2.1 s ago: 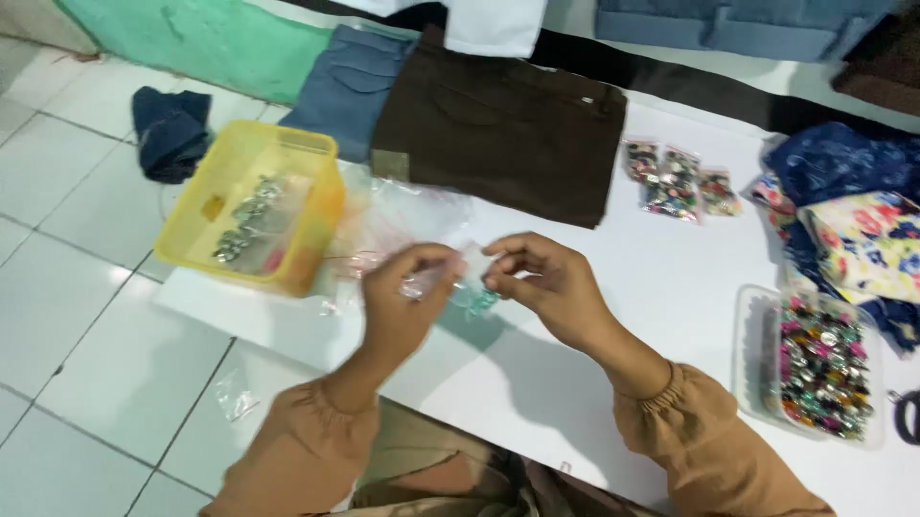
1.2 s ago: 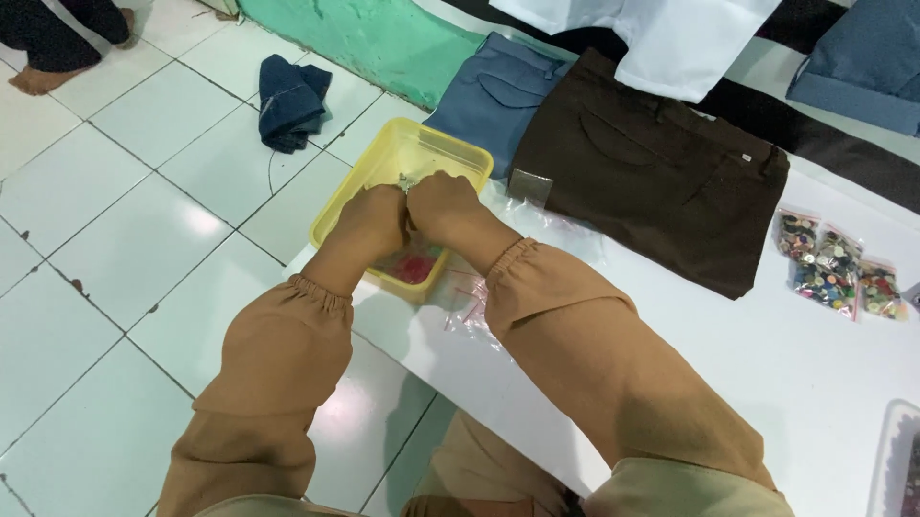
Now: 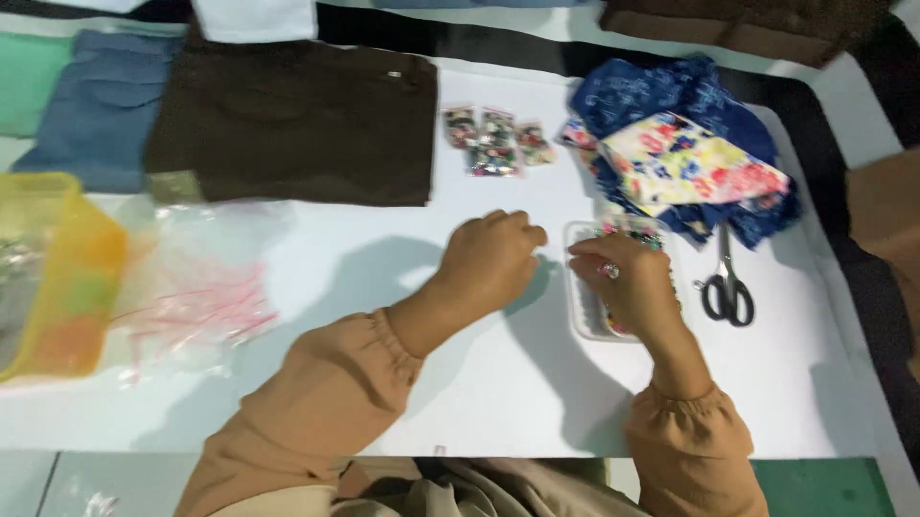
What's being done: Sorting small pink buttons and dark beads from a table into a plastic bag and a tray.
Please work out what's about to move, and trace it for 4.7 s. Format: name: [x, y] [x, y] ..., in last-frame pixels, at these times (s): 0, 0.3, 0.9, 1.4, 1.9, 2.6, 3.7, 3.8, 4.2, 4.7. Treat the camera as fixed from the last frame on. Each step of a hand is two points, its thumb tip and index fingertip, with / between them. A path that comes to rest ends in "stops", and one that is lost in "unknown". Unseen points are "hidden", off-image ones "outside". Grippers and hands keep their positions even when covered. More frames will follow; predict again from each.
small pink button: hidden hidden hidden hidden [497, 248] [455, 248] stops
small pink button: hidden hidden hidden hidden [512, 255] [465, 247] stops
left hand: [525, 260]/[537, 246] [599, 278]/[609, 266] [608, 274]/[614, 269] [625, 268]/[645, 253] [495, 254]/[501, 231] [452, 256]/[452, 222] [598, 263]/[605, 250] [602, 258]/[607, 249] [602, 260]/[612, 251] [569, 258]/[589, 239]
right hand: [578, 268]/[570, 249] [656, 279]/[648, 263] [637, 273]/[633, 259] [646, 264]/[650, 252] [516, 264]/[514, 251] [470, 251]/[463, 239] [651, 254]/[646, 245] [645, 263]/[640, 255] [635, 263]/[631, 258] [621, 245]/[619, 236]

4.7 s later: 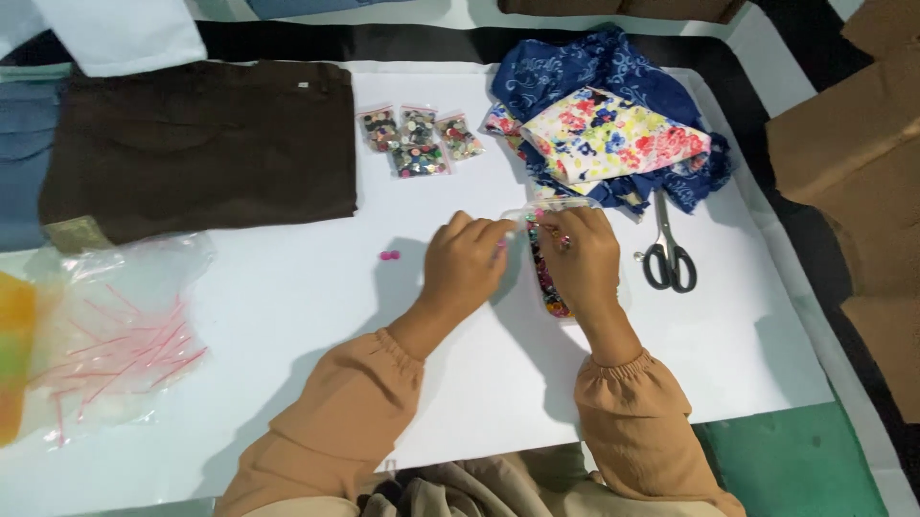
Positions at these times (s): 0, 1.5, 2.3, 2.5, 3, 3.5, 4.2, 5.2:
small pink button: [500, 247] [385, 266] stops
left hand: [498, 250]/[512, 228] [461, 266]/[468, 250] [542, 237]/[546, 231] [543, 238]/[547, 231] [548, 238]/[556, 227] [488, 257]/[493, 255] [377, 279]/[377, 280] [493, 296]/[498, 292]
right hand: [547, 229]/[542, 222] [518, 229]/[506, 214] [581, 231]/[571, 220] [575, 239]/[570, 232] [568, 240]/[570, 233] [511, 243]/[520, 238] [399, 275]/[397, 272] [539, 256]/[533, 247]

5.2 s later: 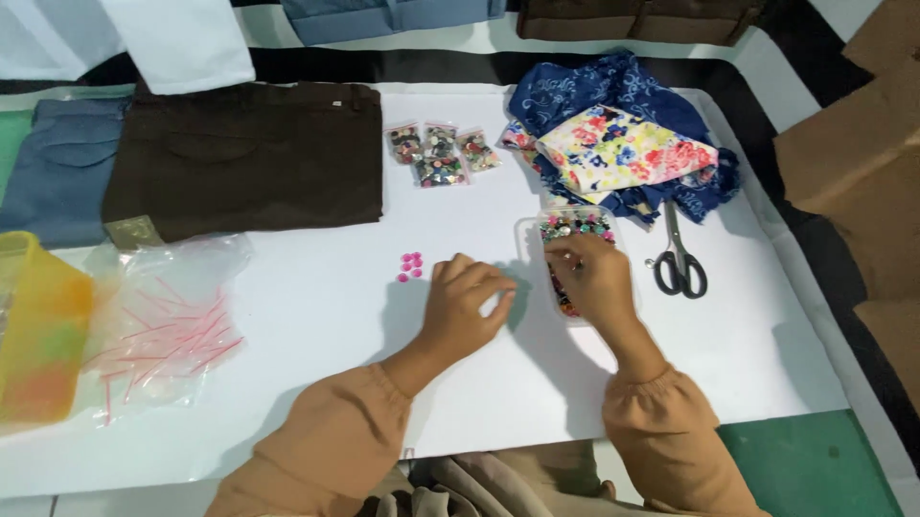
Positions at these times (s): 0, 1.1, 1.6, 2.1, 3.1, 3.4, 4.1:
small pink button: hidden hidden hidden [404, 290] [396, 289] [394, 290] [378, 290]
small pink button: hidden hidden hidden hidden [409, 285] [410, 288] [371, 287]
left hand: [508, 294]/[513, 291] [553, 271]/[550, 277] [571, 274]/[568, 266] [408, 296]/[408, 289] [396, 292]/[392, 287] [394, 293]/[389, 289] [164, 322]/[157, 307]
right hand: [552, 259]/[547, 249] [571, 271]/[561, 253] [581, 255]/[581, 244] [452, 282]/[444, 277] [423, 291]/[415, 282] [423, 290]/[415, 279] [242, 315]/[227, 311]

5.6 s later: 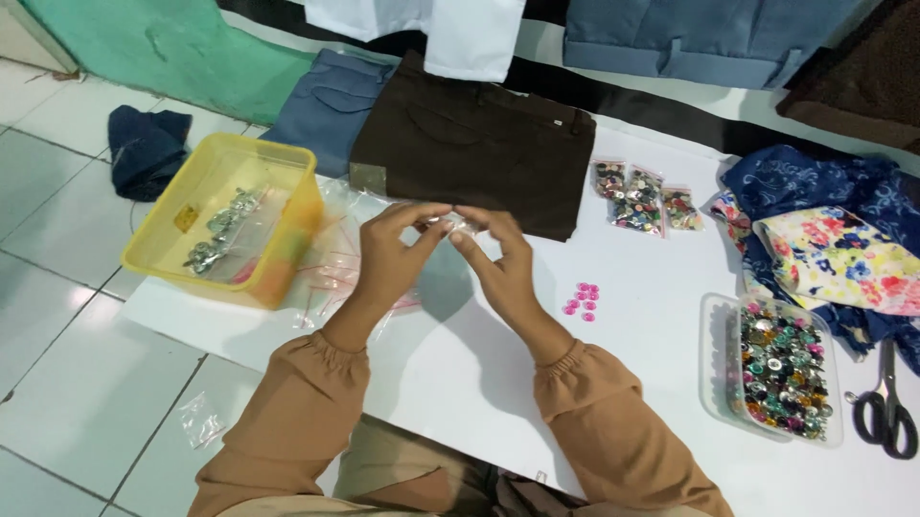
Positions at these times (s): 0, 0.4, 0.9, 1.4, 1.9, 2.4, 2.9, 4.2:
small clear zip bag with red seal: [454, 225] [536, 230] [546, 255] [534, 272] [562, 282] [558, 279] [542, 259] [562, 278]
small pink button: [574, 303] hidden hidden hidden hidden hidden hidden [587, 271]
left hand: [449, 222]/[450, 205] [552, 236]/[551, 207] [547, 259]/[551, 252] [537, 256]/[529, 256] [578, 305]/[559, 276] [576, 298]/[576, 255] [563, 269]/[555, 235] [586, 296]/[583, 258]
right hand: [453, 234]/[458, 206] [552, 240]/[550, 231] [560, 252]/[554, 246] [561, 252]/[557, 245] [578, 280]/[568, 267] [566, 280]/[564, 266] [589, 311]/[585, 305] [588, 276]/[587, 263]

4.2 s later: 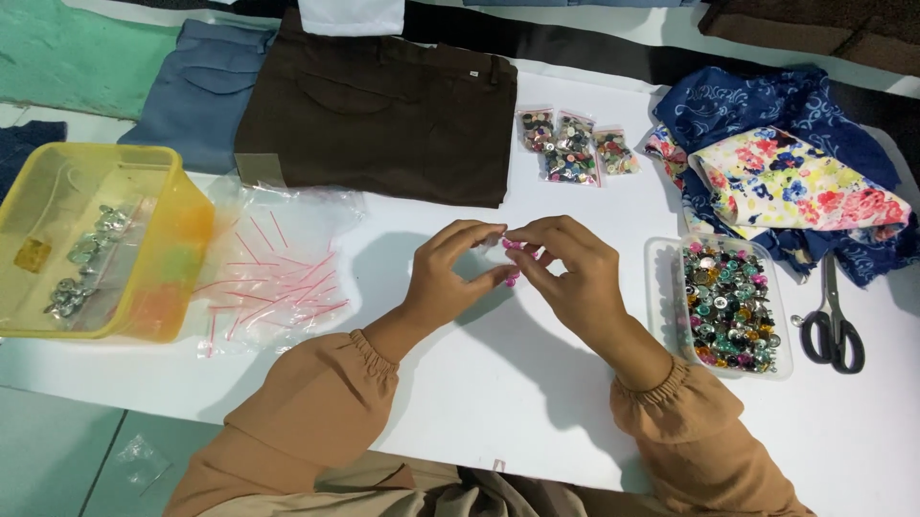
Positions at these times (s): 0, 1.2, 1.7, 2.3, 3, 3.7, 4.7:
small pink button: hidden [519, 265] [519, 265] [519, 265] [519, 266] [519, 233] hidden
left hand: [517, 269]/[505, 229] [497, 254]/[489, 218] [505, 260]/[499, 224] [502, 259]/[497, 223] [499, 256]/[495, 217] [505, 263]/[497, 220] [495, 254]/[493, 217]
right hand: [512, 249]/[508, 235] [538, 257]/[529, 225] [537, 233]/[536, 208] [530, 253]/[508, 244] [525, 265]/[512, 257] [525, 237]/[517, 225] [519, 280]/[503, 270]

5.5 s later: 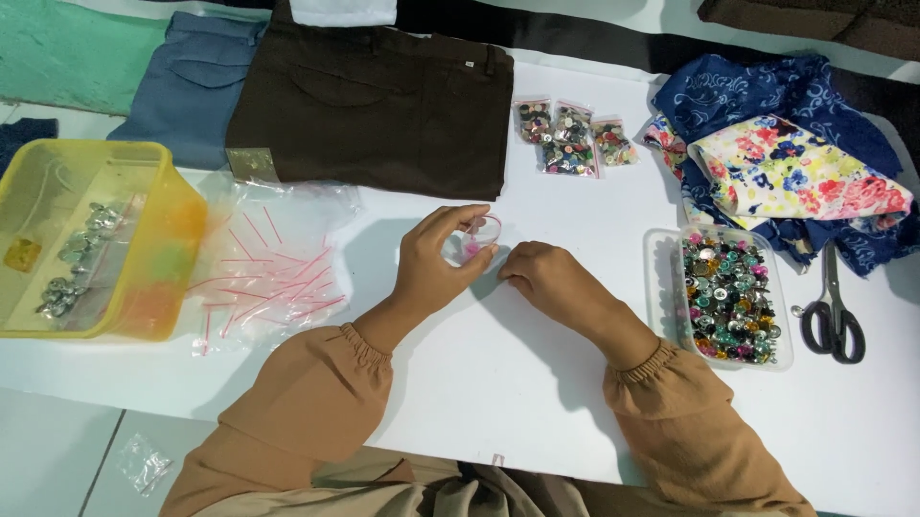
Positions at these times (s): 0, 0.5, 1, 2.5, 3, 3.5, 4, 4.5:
small clear zip bag with red seal: [473, 240] [488, 258] [484, 257] [101, 236] [90, 286] hidden hidden hidden
left hand: [490, 246]/[487, 208] [512, 265]/[507, 225] [502, 264]/[506, 227] [38, 231]/[15, 228] [61, 309]/[68, 284] [104, 317]/[92, 306] [126, 241]/[142, 216] [542, 254]/[561, 253]
right hand: [509, 277]/[500, 275] [505, 250]/[499, 244] [508, 264]/[504, 252] [139, 248]/[150, 246] [138, 288]/[138, 283] [148, 286]/[155, 278] [181, 245]/[185, 237] [619, 246]/[619, 231]

